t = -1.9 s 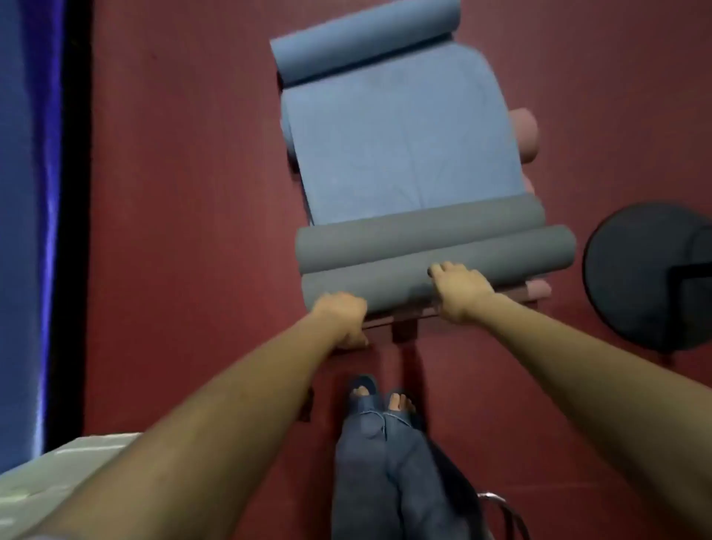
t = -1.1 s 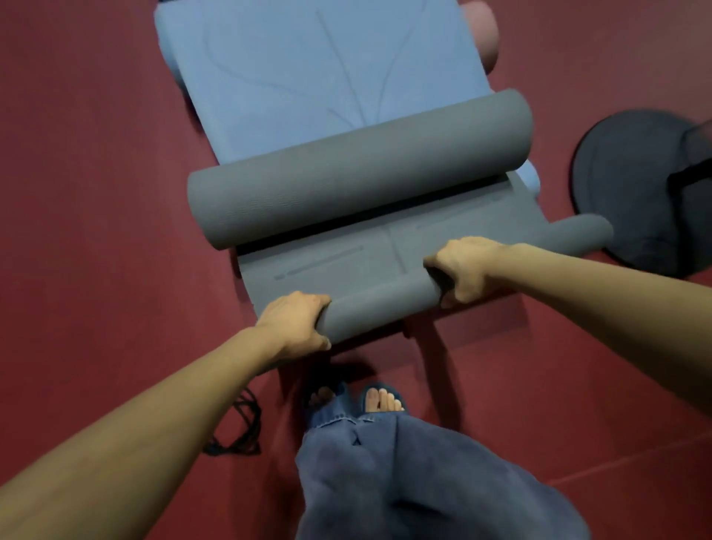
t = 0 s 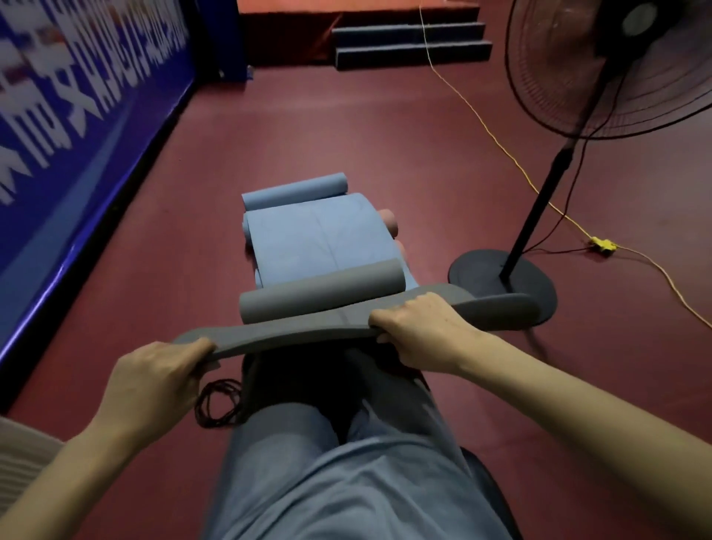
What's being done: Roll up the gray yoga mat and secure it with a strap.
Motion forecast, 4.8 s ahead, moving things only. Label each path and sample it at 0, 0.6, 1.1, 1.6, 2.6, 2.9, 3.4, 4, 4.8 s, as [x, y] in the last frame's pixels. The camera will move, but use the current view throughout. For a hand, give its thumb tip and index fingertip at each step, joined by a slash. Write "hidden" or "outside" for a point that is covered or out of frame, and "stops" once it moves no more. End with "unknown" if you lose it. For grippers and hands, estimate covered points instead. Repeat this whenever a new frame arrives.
gray yoga mat: [339, 313] [351, 397] [341, 413] [339, 414] [335, 410] [333, 416] [334, 414] [335, 406] [333, 420]
left hand: [205, 358]/[196, 361] outside/[231, 526] [220, 530]/outside [248, 515]/[242, 508] [248, 508]/[240, 537] [260, 514]/outside [264, 505]/[224, 527] [273, 525]/[249, 523] [261, 519]/[250, 539]
right hand: [391, 336]/[388, 333] [469, 466]/[466, 453] [462, 493]/[459, 476] [439, 497]/[443, 491] [435, 463]/[433, 474] [428, 484]/[428, 469] [414, 526]/[436, 493] [419, 478]/[429, 472] [428, 486]/[445, 490]

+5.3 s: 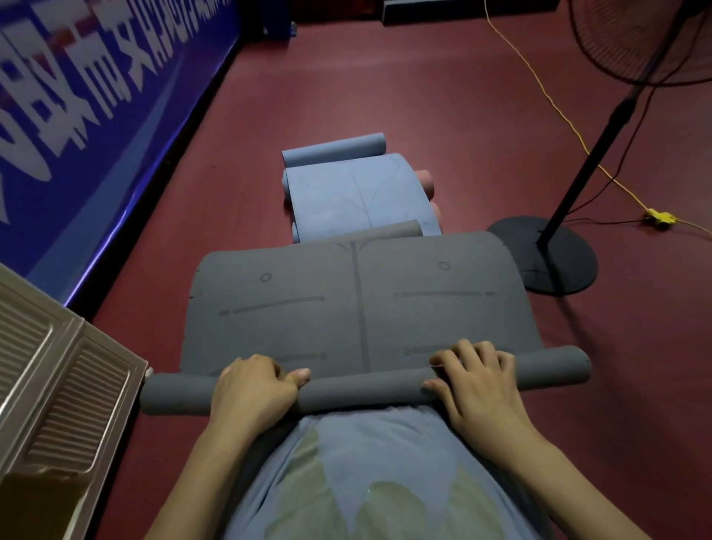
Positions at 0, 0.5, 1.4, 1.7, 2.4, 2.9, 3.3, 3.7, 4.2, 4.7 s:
gray yoga mat: [360, 321] [360, 318] [358, 308] [360, 325] [359, 312] [360, 314] [360, 306] [360, 296] [357, 319] [359, 313]
left hand: [303, 362]/[267, 395] [308, 363]/[294, 370] [314, 339]/[287, 361] [314, 378]/[281, 397] [329, 373]/[314, 362] [331, 398]/[313, 363] [326, 371]/[303, 360] [322, 338]/[304, 336] [312, 376]/[293, 372] [325, 356]/[307, 349]
right hand: [429, 376]/[443, 373] [421, 384]/[446, 378] [420, 335]/[440, 344] [433, 384]/[459, 385] [421, 352]/[437, 348] [412, 390]/[447, 368] [418, 353]/[431, 337] [416, 307]/[436, 317] [423, 390]/[443, 358] [424, 368]/[441, 355]

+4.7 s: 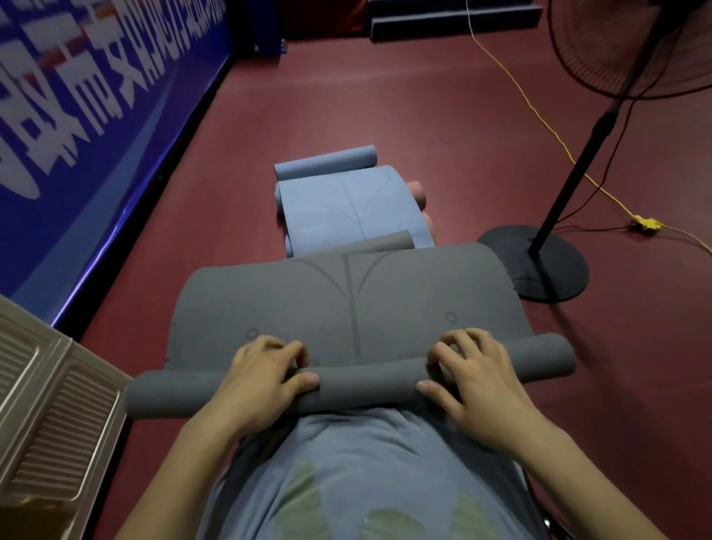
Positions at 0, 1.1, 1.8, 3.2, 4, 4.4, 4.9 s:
gray yoga mat: [353, 330] [352, 313] [348, 330] [347, 324] [348, 310] [348, 309] [351, 327]
left hand: [319, 375]/[301, 367] [324, 385]/[304, 349] [309, 412]/[301, 388] [333, 376]/[307, 361] [338, 330]/[303, 343] [339, 313]/[302, 334] [342, 357]/[311, 354]
right hand: [420, 384]/[436, 370] [417, 337]/[424, 331] [425, 366]/[427, 371] [392, 347]/[409, 346] [386, 304]/[407, 328] [384, 302]/[406, 322] [401, 349]/[418, 356]

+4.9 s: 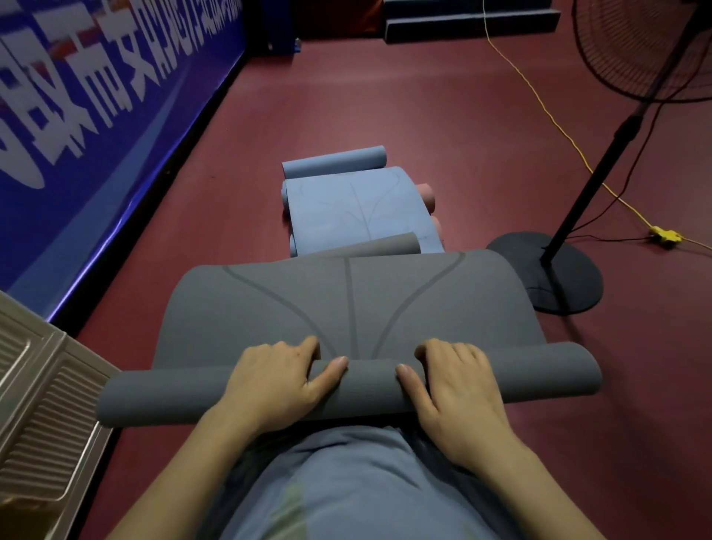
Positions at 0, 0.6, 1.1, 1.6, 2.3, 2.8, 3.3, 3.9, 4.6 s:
gray yoga mat: [352, 335] [351, 322] [345, 307] [348, 301] [349, 294] [348, 308] [350, 307] [347, 299] [352, 292]
left hand: [340, 369]/[307, 363] [335, 320]/[317, 342] [330, 328]/[304, 342] [332, 327]/[307, 322] [336, 281]/[303, 304] [343, 304]/[299, 329] [340, 297]/[300, 326] [322, 283]/[301, 297] [331, 305]/[307, 304]
right hand: [405, 362]/[423, 369] [389, 358]/[404, 344] [378, 308]/[394, 321] [379, 295]/[396, 305] [376, 275]/[393, 307] [382, 301]/[405, 324] [391, 315]/[402, 327] [381, 290]/[396, 302] [382, 272]/[395, 284]

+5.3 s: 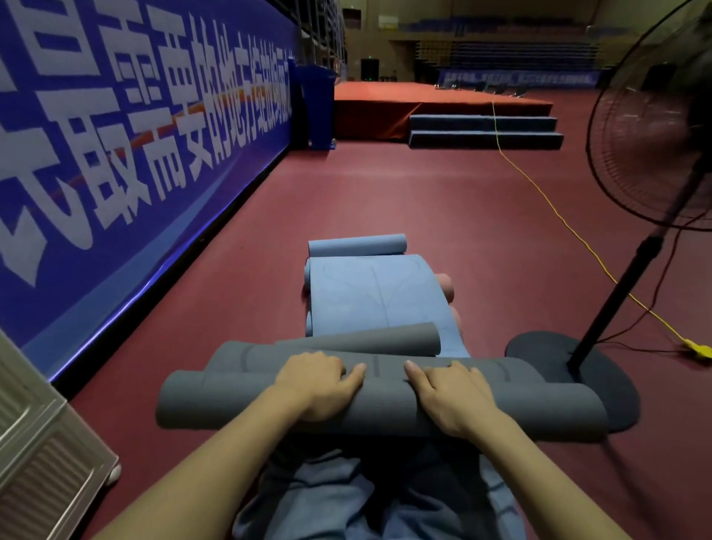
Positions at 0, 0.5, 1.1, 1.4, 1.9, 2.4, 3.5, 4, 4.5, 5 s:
gray yoga mat: [380, 389] [373, 411] [377, 421] [378, 417] [378, 406] [374, 397] [384, 406] [381, 454] [385, 429] [383, 425]
left hand: [367, 365]/[335, 384] [366, 393]/[323, 414] [362, 405]/[322, 422] [362, 397]/[327, 409] [352, 371]/[328, 383] [356, 424]/[324, 407] [368, 378]/[326, 408] [355, 432]/[312, 466] [350, 400]/[324, 408] [353, 370]/[324, 392]
right hand: [408, 362]/[411, 385] [415, 393]/[430, 421] [424, 419]/[444, 436] [435, 437]/[438, 418] [427, 413]/[428, 399] [420, 390]/[424, 393] [425, 383]/[450, 423] [435, 455]/[458, 487] [440, 430]/[456, 453] [421, 462]/[442, 423]

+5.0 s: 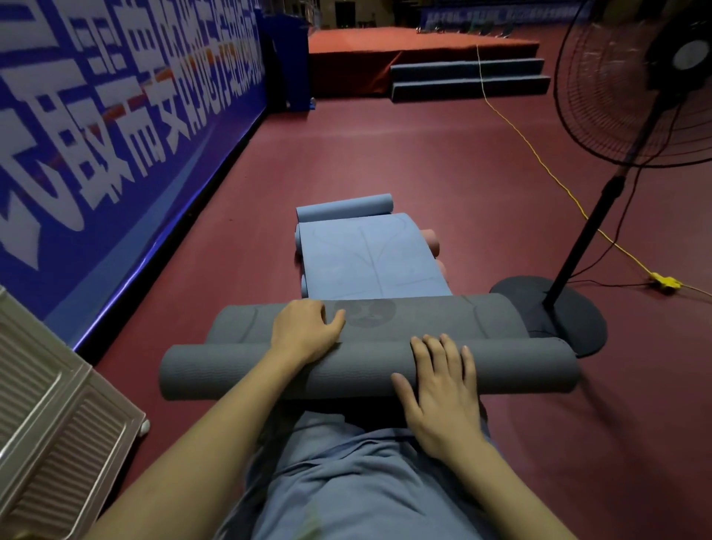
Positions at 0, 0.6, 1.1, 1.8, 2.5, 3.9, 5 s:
gray yoga mat: [368, 351] [363, 342] [366, 334] [374, 357] [375, 394] [385, 374] [387, 349]
left hand: [341, 311]/[318, 330] [338, 403]/[319, 336] [344, 382]/[325, 328] [339, 421]/[331, 370] [336, 495]/[320, 430] [374, 481]/[346, 384] [359, 444]/[347, 348]
right hand: [399, 374]/[417, 346] [384, 386]/[409, 331] [403, 379]/[405, 321] [437, 434]/[434, 381] [449, 488]/[431, 422] [416, 439]/[418, 373] [409, 421]/[399, 363]

